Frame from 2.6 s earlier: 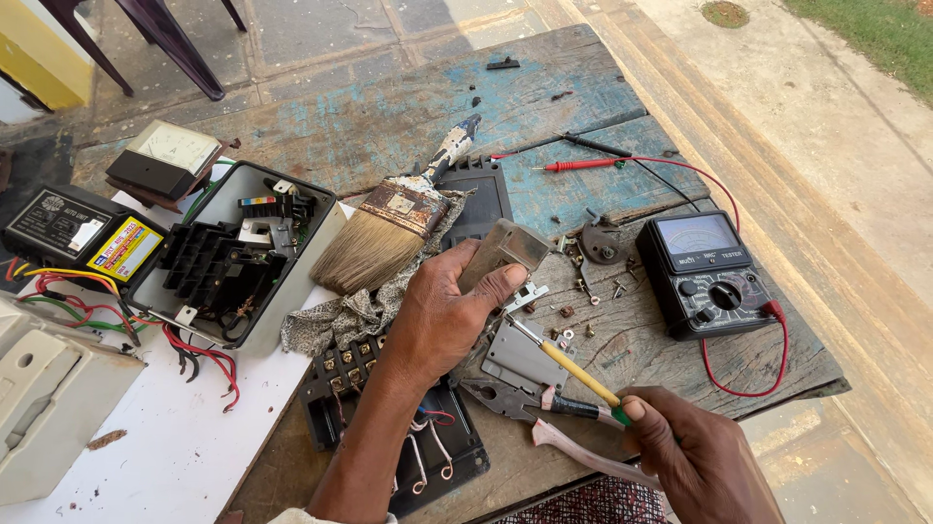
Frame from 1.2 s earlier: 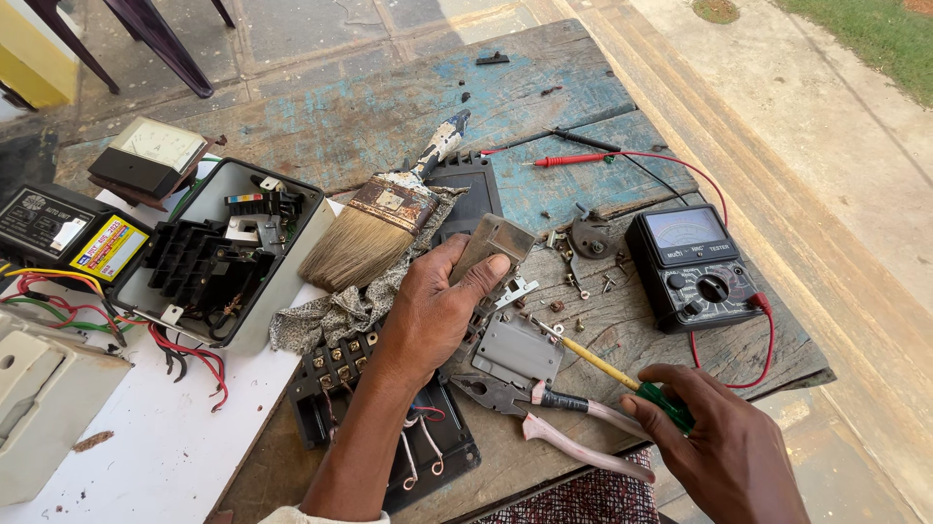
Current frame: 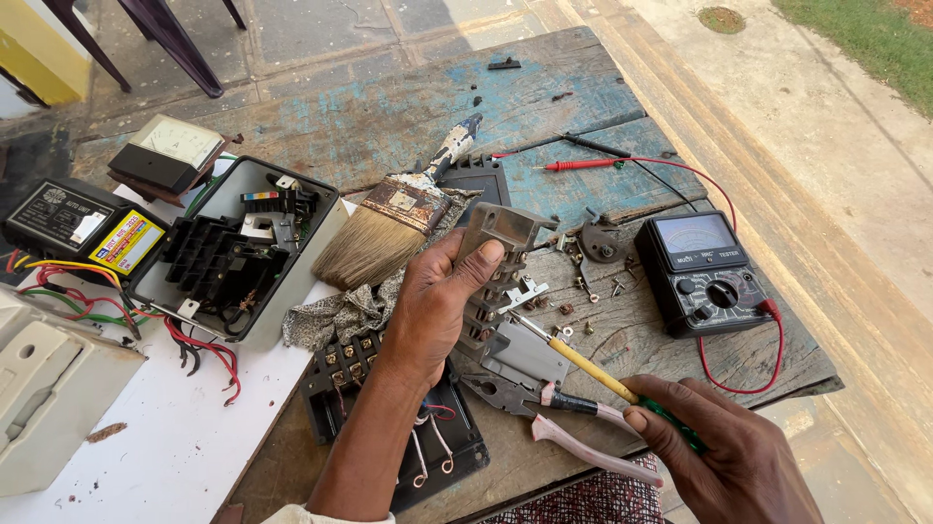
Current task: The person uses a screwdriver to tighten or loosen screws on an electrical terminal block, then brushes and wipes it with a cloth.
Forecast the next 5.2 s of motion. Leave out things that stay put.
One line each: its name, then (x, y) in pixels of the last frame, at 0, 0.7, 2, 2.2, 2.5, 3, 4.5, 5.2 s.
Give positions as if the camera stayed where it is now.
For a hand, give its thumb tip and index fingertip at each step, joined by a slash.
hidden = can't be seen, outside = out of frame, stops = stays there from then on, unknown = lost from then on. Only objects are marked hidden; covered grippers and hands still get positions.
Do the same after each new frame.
yellow screwdriver with green handle: (612, 384) (589, 385) (594, 386) (592, 388) (593, 390) (598, 389) (592, 387) (601, 387)
left hand: (498, 246)/(516, 237) (483, 242)/(504, 235) (509, 258)/(514, 245) stops
right hand: (639, 421)/(634, 394) (611, 422)/(607, 391) (614, 421)/(626, 396) (618, 424)/(624, 388) (621, 422)/(634, 385) (613, 425)/(637, 394) (630, 408)/(635, 400) (626, 409)/(637, 395)

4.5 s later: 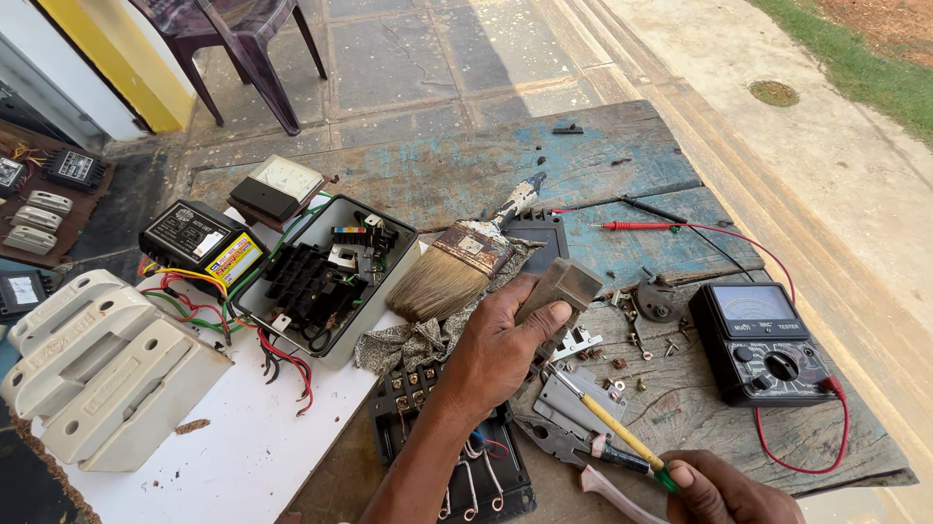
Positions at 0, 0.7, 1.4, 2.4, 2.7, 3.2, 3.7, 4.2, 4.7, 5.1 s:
yellow screwdriver with green handle: (636, 444) (646, 446) (646, 445) (681, 442) (677, 450) (674, 456) (640, 455) stops
left hand: (572, 305)/(572, 291) (573, 307)/(573, 290) (572, 307)/(572, 291) (569, 299)/(578, 292) (570, 302)/(578, 296) (559, 290)/(575, 288) (556, 294)/(573, 286) (572, 307)/(576, 299) stops
right hand: (676, 472)/(681, 464) (673, 472)/(684, 459) (664, 481)/(692, 457) (685, 473)/(709, 460) (684, 481)/(703, 476) (694, 496)/(703, 466) (667, 489)/(670, 463) (670, 486)/(673, 475) (666, 493)/(679, 461) (666, 482)/(668, 473)

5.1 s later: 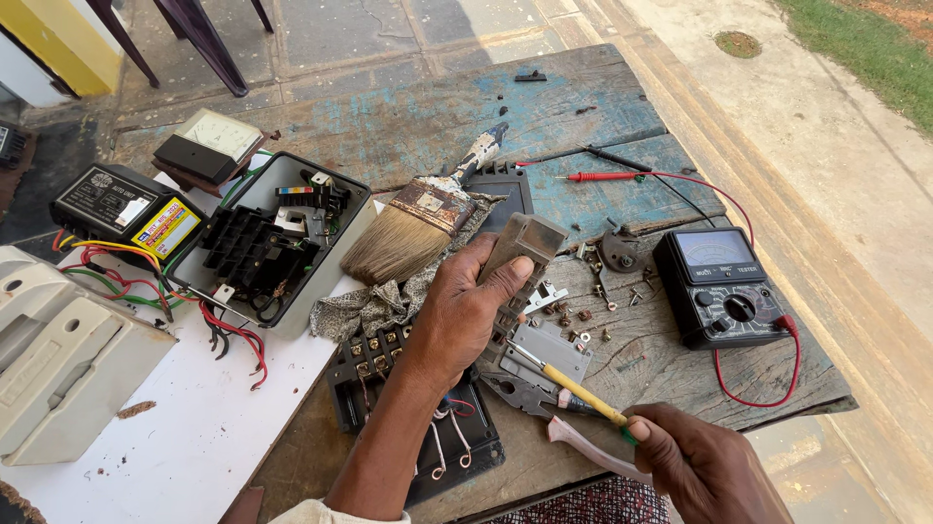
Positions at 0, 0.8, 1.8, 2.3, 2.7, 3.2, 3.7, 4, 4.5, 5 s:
yellow screwdriver with green handle: (601, 406) (603, 405) (602, 408) (606, 408) (609, 404) (621, 403) (634, 394) (654, 376) (645, 372) (646, 370)
right hand: (630, 430)/(632, 421) (629, 438)/(643, 413) (631, 439)/(639, 414) (621, 439)/(642, 413) (627, 439)/(650, 413) (644, 425)/(655, 418) (655, 411)/(660, 420) (683, 400)/(684, 398) (665, 390)/(670, 389) (673, 408)/(688, 377)

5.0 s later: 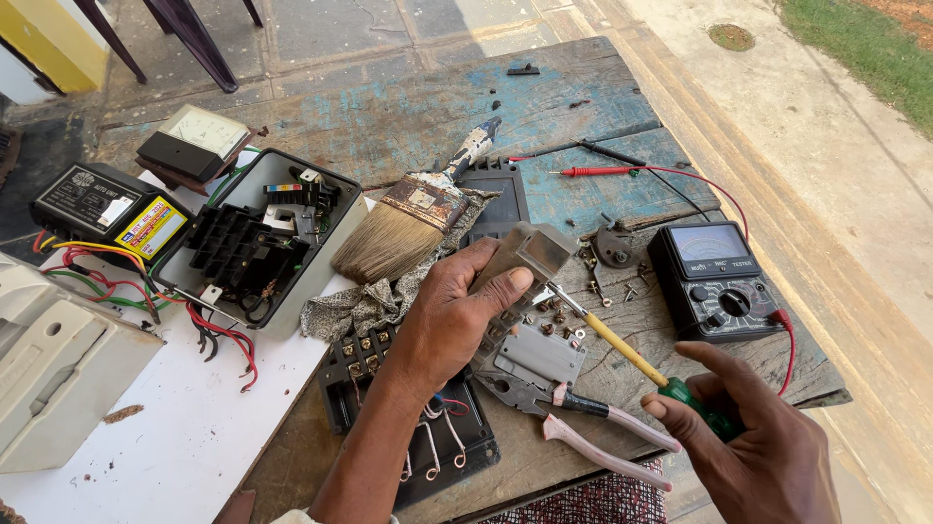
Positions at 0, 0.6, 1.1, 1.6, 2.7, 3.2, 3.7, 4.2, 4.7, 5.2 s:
grey-brown electrical terminal block: (510, 285) (511, 286) (512, 280) (484, 268) (353, 304) (311, 313) (283, 337) (282, 336) (298, 322) (297, 318)
yellow screwdriver with green handle: (641, 364) (640, 364) (636, 365) (610, 357) (500, 354) (485, 345) (466, 345) (458, 343) (459, 344) (468, 347)
left hand: (529, 273)/(537, 263) (532, 278)/(539, 265) (533, 272)/(539, 260) (502, 270)/(496, 243) (360, 291)/(374, 261) (322, 300)/(338, 273) (293, 324)/(310, 301) (319, 344)/(316, 305) (344, 347)/(313, 298) (335, 341)/(314, 306)
right hand: (668, 402)/(683, 370) (659, 401)/(679, 372) (668, 389)/(665, 381) (628, 386)/(641, 374) (531, 375)/(532, 370) (504, 387)/(522, 350) (495, 387)/(519, 335) (489, 371)/(501, 336) (482, 376)/(503, 333) (501, 369)/(506, 342)

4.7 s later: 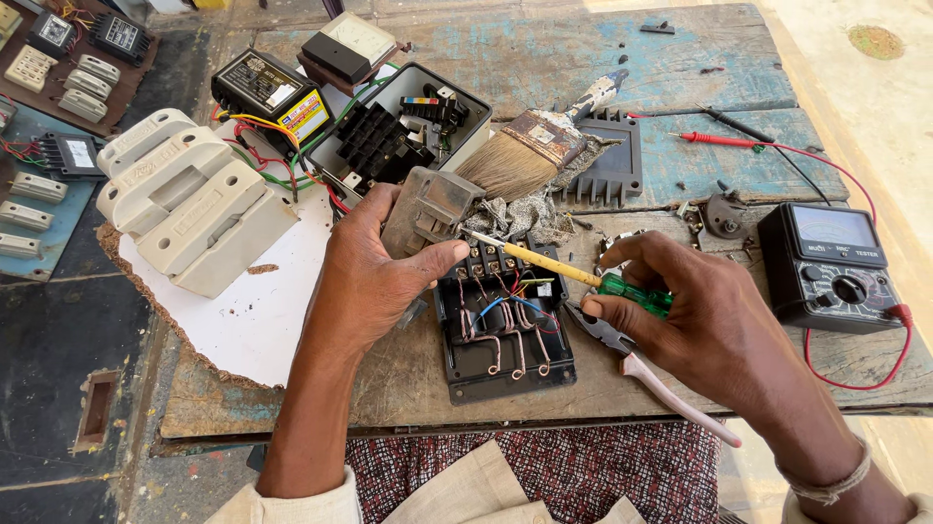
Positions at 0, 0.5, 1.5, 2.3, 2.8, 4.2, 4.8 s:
grey-brown electrical terminal block: (429, 221) (430, 217) (482, 193) (483, 195) (494, 195) (565, 255) (583, 261)
yellow screwdriver with green handle: (570, 271) (571, 279) (611, 279) (619, 279) (632, 286) (695, 319) (706, 351)
left hand: (467, 251)/(442, 205) (459, 244)/(444, 210) (507, 229)/(490, 184) (510, 226)/(493, 183) (526, 229)/(506, 185) (604, 230)/(597, 228) (622, 237)/(613, 234)
right hand: (592, 300)/(611, 271) (604, 302)/(607, 282) (640, 319)/(647, 296) (650, 307)/(651, 291) (651, 314)/(671, 292) (706, 345)/(720, 332) (723, 369)/(730, 367)

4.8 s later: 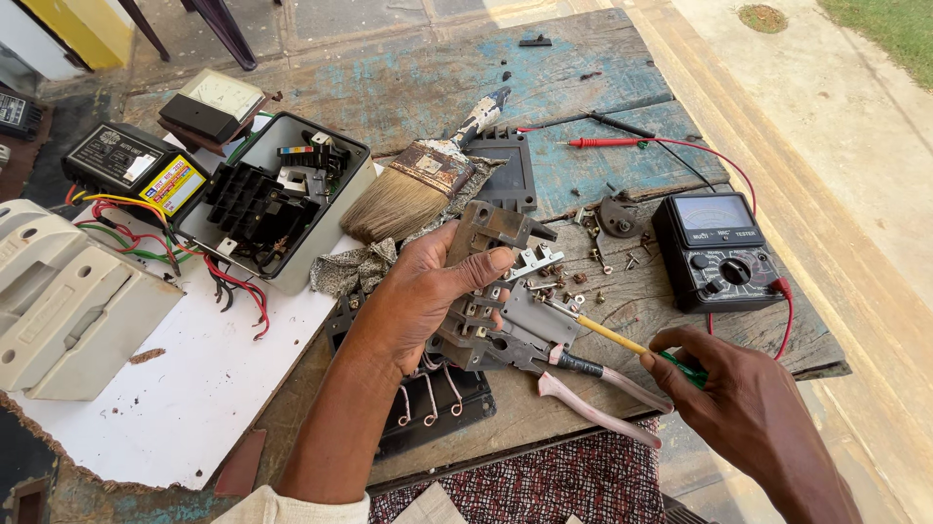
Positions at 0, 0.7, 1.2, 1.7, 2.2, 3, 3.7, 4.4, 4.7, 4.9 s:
grey-brown electrical terminal block: (480, 281) (481, 281) (482, 276) (479, 277) (481, 261) (474, 263) (471, 261) (467, 265) (472, 266) (476, 263)
yellow screwdriver with green handle: (627, 342) (643, 334) (627, 330) (618, 326) (620, 315) (599, 333) (599, 332) (601, 330) stops
left hand: (505, 254)/(509, 248) (489, 246)/(506, 241) (498, 253)/(509, 235) (497, 244)/(508, 227) (495, 231)/(503, 213) (492, 233)/(486, 212) (488, 231)/(487, 211) (479, 233)/(493, 215) (483, 232)/(498, 221) (491, 231)/(505, 229)
right hand: (642, 358)/(653, 354) (668, 363)/(676, 355) (648, 357)/(659, 331) (641, 353)/(644, 322) (647, 356)/(666, 315) (633, 354)/(634, 348) (625, 354)/(630, 338) (627, 359)/(641, 329) (634, 357)/(642, 336) (633, 364)/(641, 326)

